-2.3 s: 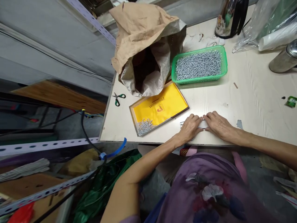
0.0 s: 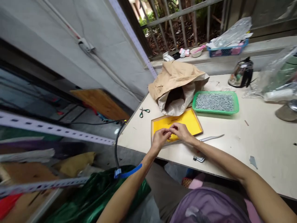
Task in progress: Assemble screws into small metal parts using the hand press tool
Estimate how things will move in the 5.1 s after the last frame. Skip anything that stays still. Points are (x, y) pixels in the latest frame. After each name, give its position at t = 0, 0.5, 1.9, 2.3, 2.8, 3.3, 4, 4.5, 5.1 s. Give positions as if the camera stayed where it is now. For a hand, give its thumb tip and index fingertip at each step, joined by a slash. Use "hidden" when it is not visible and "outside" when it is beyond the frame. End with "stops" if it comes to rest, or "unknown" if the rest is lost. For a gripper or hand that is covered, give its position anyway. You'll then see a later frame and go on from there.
silver hand press pliers: (203, 147) (203, 147) (204, 154) (204, 155) (212, 154) (212, 152) (204, 145) (202, 153) (202, 152)
small metal screw part: (168, 130) (158, 133) (197, 159) (197, 159) hidden hidden hidden hidden hidden
left hand: (173, 132)/(171, 133) (160, 131)/(158, 132) (197, 160)/(196, 163) (195, 157)/(194, 160) (211, 158)/(212, 146) (211, 154)/(211, 148) (217, 168)/(221, 164) (181, 142)/(184, 143) (162, 134)/(163, 135)
right hand: (168, 128)/(169, 131) (164, 130)/(163, 130) (212, 158)/(208, 138) (213, 157)/(213, 147) (217, 155)/(215, 147) (215, 150)/(216, 150) (197, 153)/(198, 158) (197, 119)/(195, 120) (208, 154)/(209, 156)

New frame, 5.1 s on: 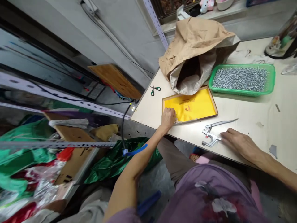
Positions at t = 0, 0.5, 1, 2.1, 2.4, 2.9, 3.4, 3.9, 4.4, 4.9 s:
silver hand press pliers: (214, 134) (213, 135) (215, 136) (213, 138) (215, 138) (220, 135) (222, 132) (213, 131) (226, 119) (216, 131)
small metal screw part: hidden (190, 122) (206, 139) (206, 141) hidden hidden hidden (207, 135) hidden hidden
left hand: (173, 113)/(174, 114) (188, 123)/(188, 124) (205, 141)/(203, 143) (208, 144)/(204, 146) (214, 140)/(212, 138) (224, 137)/(224, 129) (224, 135)/(227, 126) (234, 151)/(236, 141) (211, 142)/(213, 137) (174, 111)/(174, 113)
right hand: (222, 137)/(221, 140) (222, 140)/(222, 143) (227, 141)/(223, 144) (223, 141)/(223, 129) (225, 140)/(225, 132) (230, 135)/(229, 131) (228, 135)/(228, 125) (225, 119)/(224, 121) (202, 122)/(203, 125) (234, 104)/(230, 100)

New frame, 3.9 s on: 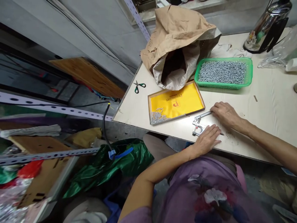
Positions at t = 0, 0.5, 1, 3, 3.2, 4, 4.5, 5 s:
silver hand press pliers: (201, 125) (213, 112) (204, 124) (204, 124) (204, 124) (202, 127) stops
left hand: (220, 141)/(221, 132) (199, 135)/(201, 130) (161, 108)/(162, 110) (173, 116)/(174, 118) (184, 125)/(185, 125) (196, 130)/(194, 132) (197, 133)/(194, 135) (194, 131)/(191, 136)
right hand: (211, 112)/(210, 114) (189, 116)/(190, 119) (217, 96)/(214, 93) unknown

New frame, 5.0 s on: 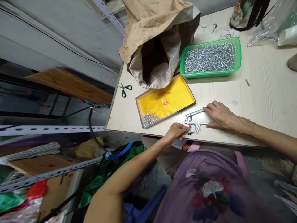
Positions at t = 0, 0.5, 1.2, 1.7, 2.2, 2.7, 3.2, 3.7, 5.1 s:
silver hand press pliers: (198, 122) (203, 123) (208, 120) (195, 121) (200, 111) (194, 123) (196, 120) (197, 121) (197, 123)
small metal screw part: hidden hidden hidden hidden hidden hidden (172, 113) (190, 124) (190, 129)
left hand: (189, 127)/(187, 132) (205, 126)/(205, 112) (206, 121)/(205, 121) (211, 131)/(215, 124) (213, 132)/(214, 128) (153, 112)/(155, 114) (169, 114)/(170, 115) (189, 125)/(187, 128) (191, 131)/(189, 134)
right hand: (205, 123)/(204, 111) (208, 125)/(205, 112) (211, 118)/(212, 122) (213, 107)/(212, 108) (187, 125)/(190, 128) (200, 60)/(200, 59) (206, 122)/(206, 125) (206, 124)/(207, 127) (206, 126)/(200, 106)

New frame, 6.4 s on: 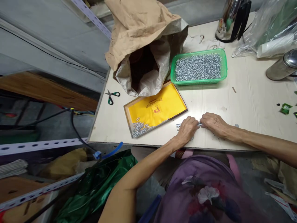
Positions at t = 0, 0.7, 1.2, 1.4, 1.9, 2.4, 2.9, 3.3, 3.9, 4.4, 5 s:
silver hand press pliers: (199, 125) (187, 124) (185, 118) (184, 119) (187, 129) (188, 126) (188, 127) (189, 128) (189, 130) (189, 130) (195, 129)
small metal screw part: hidden hidden hidden hidden hidden (181, 130) (181, 132) (182, 133) (182, 136) (182, 137) hidden
left hand: (198, 125)/(197, 126) (206, 135)/(207, 127) (161, 131)/(163, 128) (135, 117)/(138, 118) (135, 118)/(137, 118) (182, 131)/(180, 132) (181, 132)/(179, 136) (182, 135)/(179, 138) (185, 138)/(179, 141) (183, 138)/(178, 142) (194, 131)/(193, 117)
right hand: (200, 123)/(203, 126) (198, 106)/(199, 108) (179, 130)/(182, 132) (178, 131)/(180, 134) (203, 73)/(197, 63) (199, 129)/(199, 130) (201, 129)/(199, 131) (201, 129)/(199, 132) (196, 132)/(194, 123) (196, 131)/(192, 118) (200, 131)/(196, 118)

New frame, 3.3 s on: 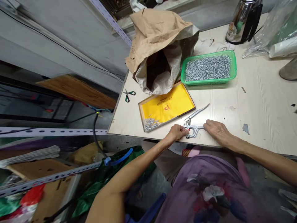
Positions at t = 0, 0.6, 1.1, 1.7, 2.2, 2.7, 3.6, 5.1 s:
silver hand press pliers: (196, 126) (196, 127) (196, 127) (202, 127) (203, 124) (190, 125) (186, 129) (193, 126)
left hand: (189, 132)/(186, 135) (192, 135)/(186, 137) (191, 135)/(185, 139) (201, 129)/(201, 116) (201, 126)/(199, 124) (207, 135)/(210, 130) (160, 116)/(164, 114) (189, 134)/(186, 136)
right hand: (208, 127)/(206, 130) (203, 130)/(201, 122) (203, 129)/(200, 116) (207, 129)/(203, 117) (205, 123)/(206, 124) (204, 109)/(205, 111) (191, 78)/(192, 80) (205, 129)/(203, 133)

